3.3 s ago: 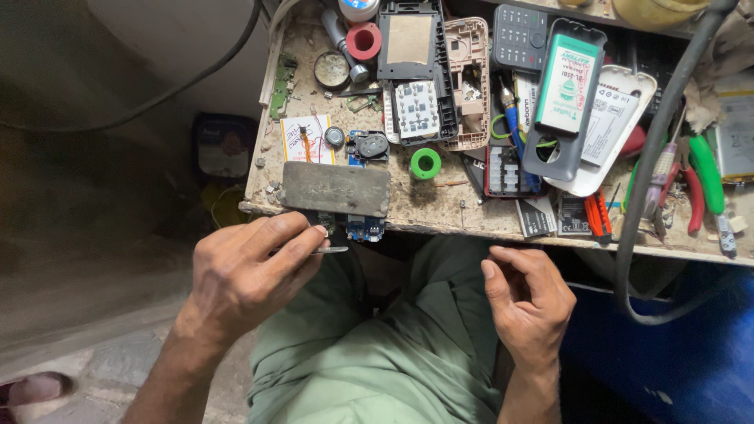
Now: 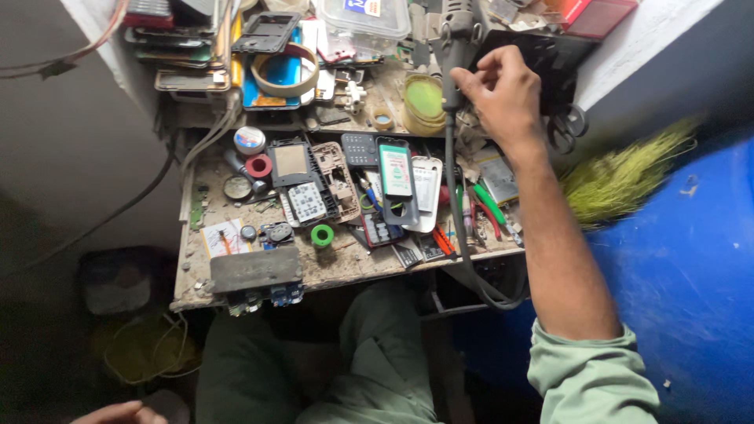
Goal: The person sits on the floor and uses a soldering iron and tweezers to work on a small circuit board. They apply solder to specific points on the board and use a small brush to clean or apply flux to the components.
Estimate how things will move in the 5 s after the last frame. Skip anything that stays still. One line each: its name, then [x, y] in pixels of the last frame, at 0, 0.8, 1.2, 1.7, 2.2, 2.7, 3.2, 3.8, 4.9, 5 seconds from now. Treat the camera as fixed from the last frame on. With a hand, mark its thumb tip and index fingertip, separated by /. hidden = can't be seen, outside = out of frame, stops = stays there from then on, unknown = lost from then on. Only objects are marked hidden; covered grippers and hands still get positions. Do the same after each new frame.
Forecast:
metal tweezers: hidden [57, 404] [76, 374] [114, 355] [137, 340] [146, 341] [148, 341] [137, 350] [149, 347] [149, 348]
gray hot air gun with hose: [456, 45] [376, 237] [331, 348] [272, 341] [262, 342] [262, 347] stops

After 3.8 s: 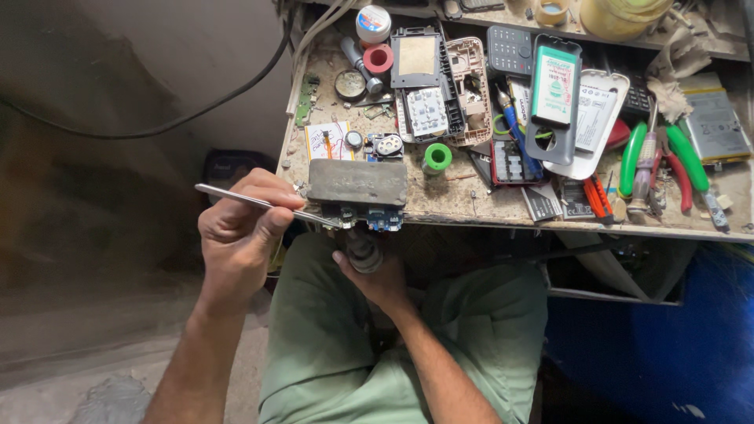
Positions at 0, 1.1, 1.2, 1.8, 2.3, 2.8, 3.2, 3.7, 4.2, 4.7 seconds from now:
left hand: [289, 215]/[294, 203] [305, 217]/[302, 204] [305, 217]/[301, 204] [305, 218]/[301, 205] [303, 219]/[301, 204] [305, 218]/[301, 204] [304, 219]/[301, 204] [306, 220]/[302, 206] [302, 214]/[297, 200] [301, 216]/[296, 202]

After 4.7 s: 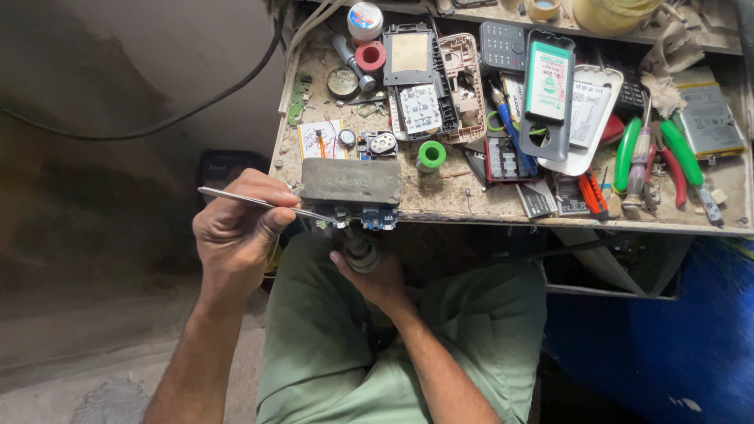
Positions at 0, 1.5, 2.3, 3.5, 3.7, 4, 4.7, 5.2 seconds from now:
metal tweezers: [266, 204] [271, 209] [266, 207] [275, 204] [277, 204] [275, 200] [281, 193] [285, 191]
gray hot air gun with hose: [360, 252] [361, 254] [361, 253] [508, 261] [632, 203] outside outside outside
left hand: [295, 215]/[290, 201] [301, 221]/[296, 206] [297, 218]/[291, 204] [302, 212]/[298, 202] [303, 210]/[298, 201] [300, 207]/[297, 200] [302, 202]/[302, 191] [305, 201]/[305, 187]
right hand: [334, 259]/[346, 242] [334, 260]/[346, 241] [334, 260]/[343, 238] [447, 291]/[466, 290] [550, 240]/[566, 220] [710, 128]/[728, 75] outside outside

